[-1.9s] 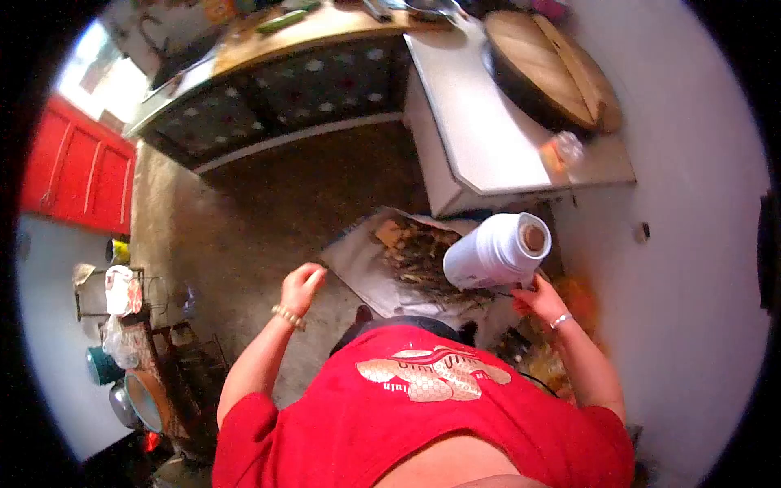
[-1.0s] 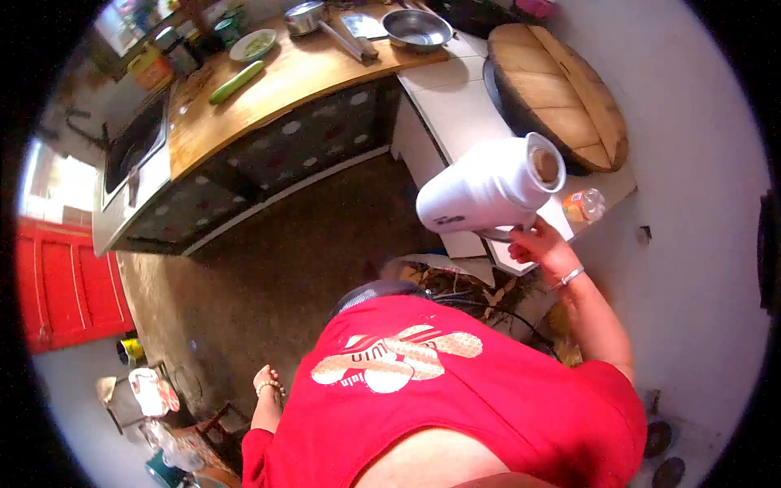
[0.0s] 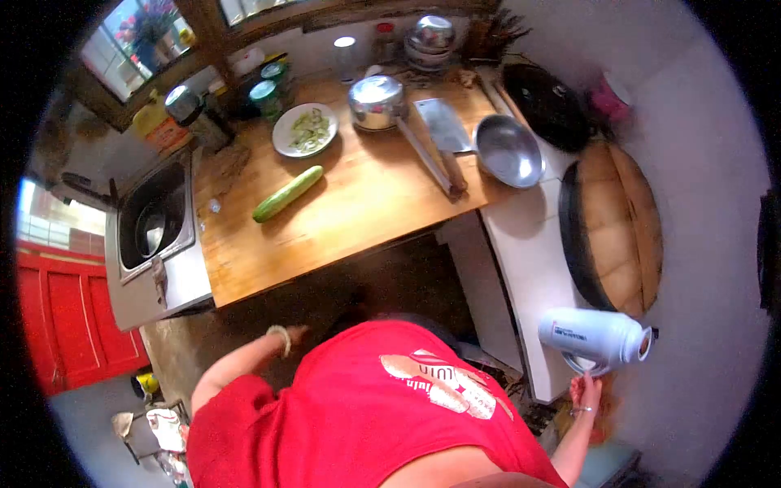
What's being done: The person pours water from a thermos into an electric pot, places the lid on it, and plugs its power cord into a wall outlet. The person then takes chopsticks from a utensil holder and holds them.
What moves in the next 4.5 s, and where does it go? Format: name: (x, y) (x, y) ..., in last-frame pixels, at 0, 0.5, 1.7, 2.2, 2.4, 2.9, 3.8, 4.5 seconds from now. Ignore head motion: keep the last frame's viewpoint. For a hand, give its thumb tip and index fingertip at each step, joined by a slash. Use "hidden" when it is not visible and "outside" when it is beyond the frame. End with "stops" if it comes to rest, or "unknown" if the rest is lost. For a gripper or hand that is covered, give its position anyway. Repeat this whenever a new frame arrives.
glass jar with green label: (270, 104) (270, 104) (424, 241) (418, 212) (431, 207) (423, 203) (421, 189) (421, 189)
green jar lid: (262, 91) (262, 91) (432, 228) (422, 177) (363, 179) (339, 217) stops
left hand: (306, 345)/(308, 335) (274, 98)/(254, 78) (433, 249)/(451, 221) (429, 189)/(418, 167) (362, 153)/(371, 164) (336, 203)/(328, 215) (493, 291)/(499, 287) (640, 334)/(644, 325)
right hand: (591, 370)/(587, 376) (532, 398)/(527, 404) (402, 254)/(423, 219) (400, 218)/(417, 197) (410, 210)/(439, 183) (404, 210)/(428, 182) (570, 371)/(576, 376) (595, 356)/(600, 352)

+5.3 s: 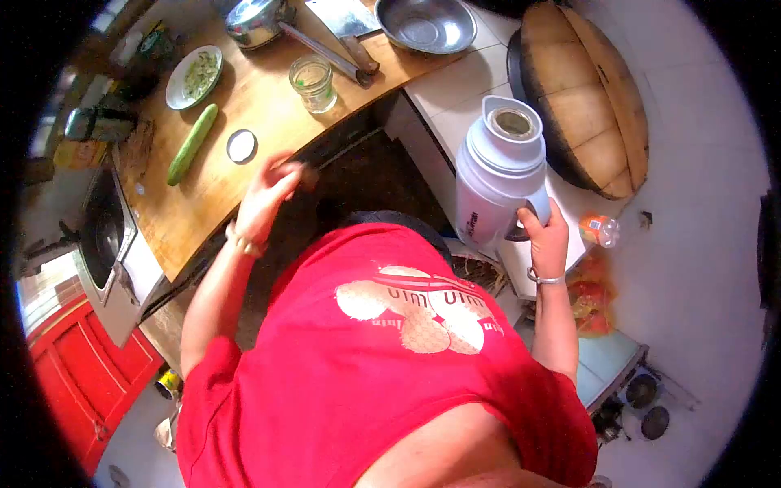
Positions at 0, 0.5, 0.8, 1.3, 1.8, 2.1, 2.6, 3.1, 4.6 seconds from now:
pale blue thermos: (500, 177) (462, 160) (444, 153) (427, 148) (414, 141) (413, 136) (409, 127) (410, 120) (420, 114)
brown cork stopper: (306, 178) (256, 209) (251, 206) (239, 211) (233, 213) stops
left hand: (297, 173)/(293, 154) (245, 208)/(243, 200) (240, 207)/(240, 199) (225, 210)/(226, 201) (220, 214)/(221, 207) stops
right hand: (520, 210)/(528, 209) (475, 178)/(492, 179) (453, 159)/(474, 163) (426, 145)/(449, 146) (400, 125)/(429, 122) (391, 115)/(420, 113) (376, 100)/(409, 96) (369, 87)/(403, 85) (373, 76)/(408, 69)

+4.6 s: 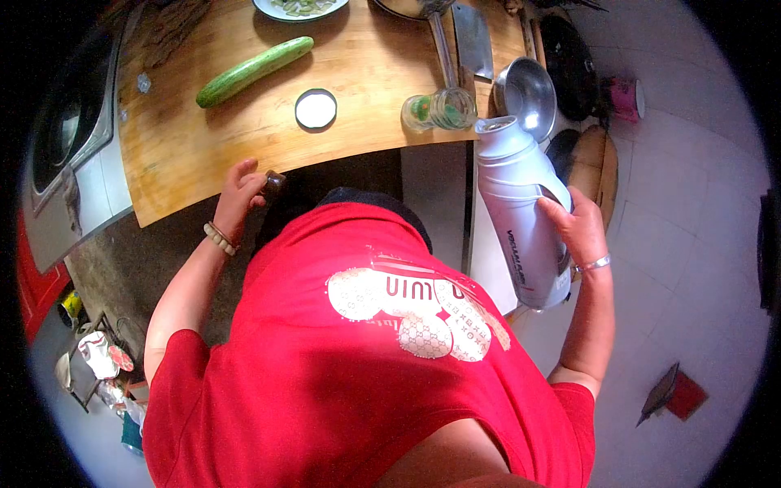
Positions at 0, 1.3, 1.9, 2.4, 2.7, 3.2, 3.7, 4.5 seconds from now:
pale blue thermos: (522, 213) (523, 215) (525, 216) (524, 214) (523, 214) (512, 212) (495, 273) (268, 348)
brown cork stopper: (273, 183) (273, 184) (272, 184) (274, 184) (272, 183) (269, 178) (275, 172) (118, 309)
left hand: (262, 175)/(256, 162) (261, 176)/(257, 163) (259, 177)/(256, 162) (260, 177)/(257, 163) (259, 175)/(259, 162) (252, 172)/(258, 162) (261, 158)/(270, 150) (106, 313)/(110, 289)
right hand: (544, 200)/(554, 202) (543, 201)/(558, 202) (545, 200)/(559, 202) (546, 200)/(559, 201) (545, 201)/(559, 202) (541, 216)/(547, 219) (548, 335)/(540, 310) (345, 440)/(345, 386)

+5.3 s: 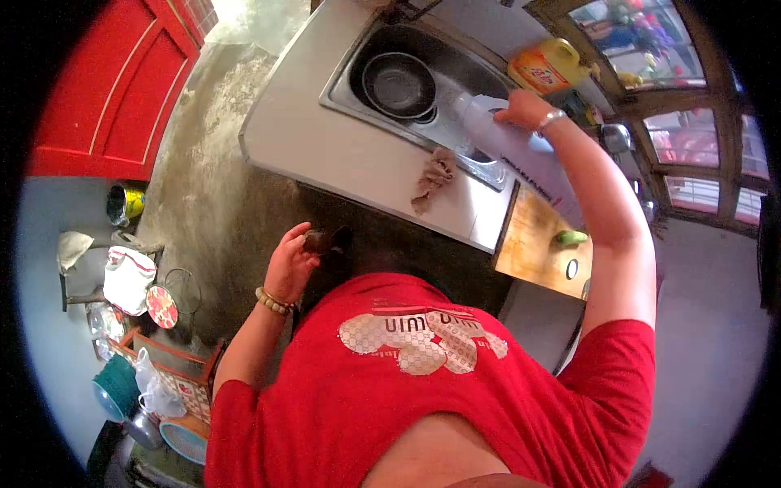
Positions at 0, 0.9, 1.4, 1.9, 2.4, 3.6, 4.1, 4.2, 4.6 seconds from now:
pale blue thermos: (527, 154) (558, 78) (572, 92) (575, 112) (557, 169) (517, 397) (559, 394) (569, 394) (608, 381)
brown cork stopper: (317, 242) (286, 220) (313, 211) (335, 199) (383, 184) (562, 401) (606, 397) (622, 395) (629, 391)
left hand: (300, 238)/(309, 224) (281, 221)/(293, 208) (301, 211)/(311, 201) (320, 201)/(330, 192) (354, 185)/(366, 182) (534, 382)/(541, 374) (566, 386)/(571, 382) (582, 387)/(587, 385) (585, 318)/(601, 309)
right hand: (497, 120)/(514, 111) (484, 80)/(485, 77) (493, 93)/(494, 88) (511, 96)/(512, 91) (547, 132)/(561, 128) (500, 407)/(500, 408) (539, 405)/(538, 408) (552, 403)/(550, 405) (593, 393)/(592, 393)

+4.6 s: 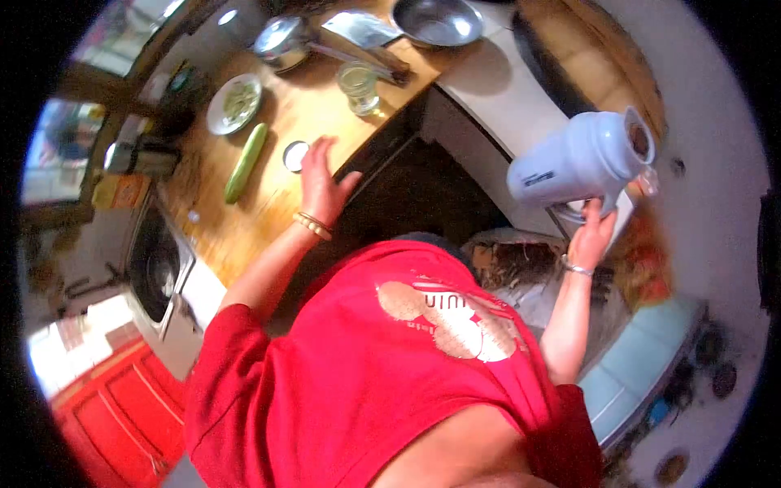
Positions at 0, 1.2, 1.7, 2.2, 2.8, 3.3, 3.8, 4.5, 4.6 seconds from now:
pale blue thermos: (578, 159) (562, 89) stops
brown cork stopper: (638, 138) (603, 47) hidden hidden hidden hidden hidden hidden hidden
glass jar with green label: (360, 89) (360, 89) (360, 89) (357, 90) (356, 91) (297, 76) (216, 52) stops
green jar lid: (297, 156) (425, 149) (414, 104) (355, 76) (342, 72) (293, 64) (204, 44) stops
left hand: (355, 173)/(334, 140) (413, 163)/(410, 116) (366, 136)/(338, 104) (372, 94)/(348, 73) (373, 96)/(356, 80) (315, 83)/(292, 64) (227, 48)/(211, 48) (234, 54)/(220, 54) (228, 59)/(212, 66)
right hand: (595, 199)/(597, 197) (429, 133)/(424, 121) (398, 109)/(406, 94) (355, 87)/(338, 58) (336, 89)/(351, 59) (369, 81)/(378, 50) (459, 155)/(465, 137) (472, 184)/(480, 174) (474, 183)/(480, 172)

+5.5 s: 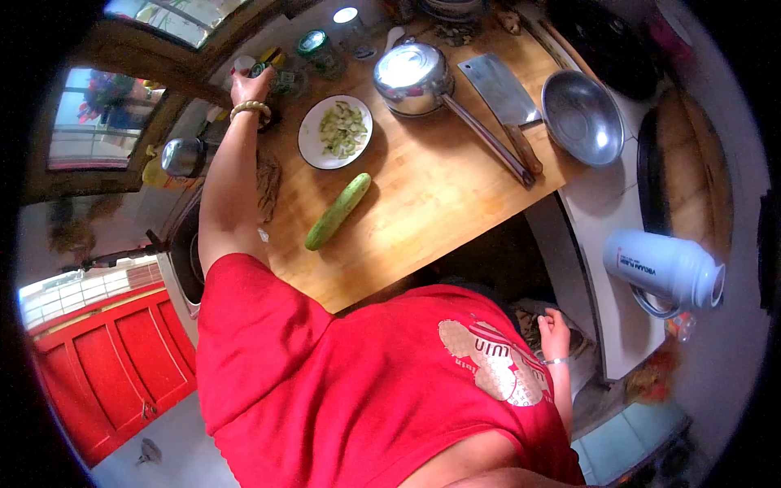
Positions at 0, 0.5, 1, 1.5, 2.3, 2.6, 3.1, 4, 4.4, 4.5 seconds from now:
tall clear glass jar: (284, 82) (315, 85) (443, 195) (441, 187) (439, 186) (434, 188) (434, 188) (434, 188) hidden hidden
dark green jar lid: (260, 73) (279, 75) (434, 179) (446, 187) (383, 209) (400, 223) (407, 228) (407, 228) (407, 228) hidden
left hand: (271, 68)/(244, 70) (288, 73)/(267, 66) (438, 198)/(445, 154) (450, 214)/(475, 172) (400, 217)/(379, 190) (408, 242)/(394, 205) (409, 244)/(394, 209) (574, 400)/(585, 396) (582, 441)/(583, 435) (586, 439)/(586, 434)
right hand: (541, 319)/(548, 312) (546, 303)/(552, 294) (491, 252)/(502, 220) (426, 206)/(443, 166) (429, 211)/(448, 173) (495, 249)/(514, 217) (519, 398)/(530, 394) outside outside outside

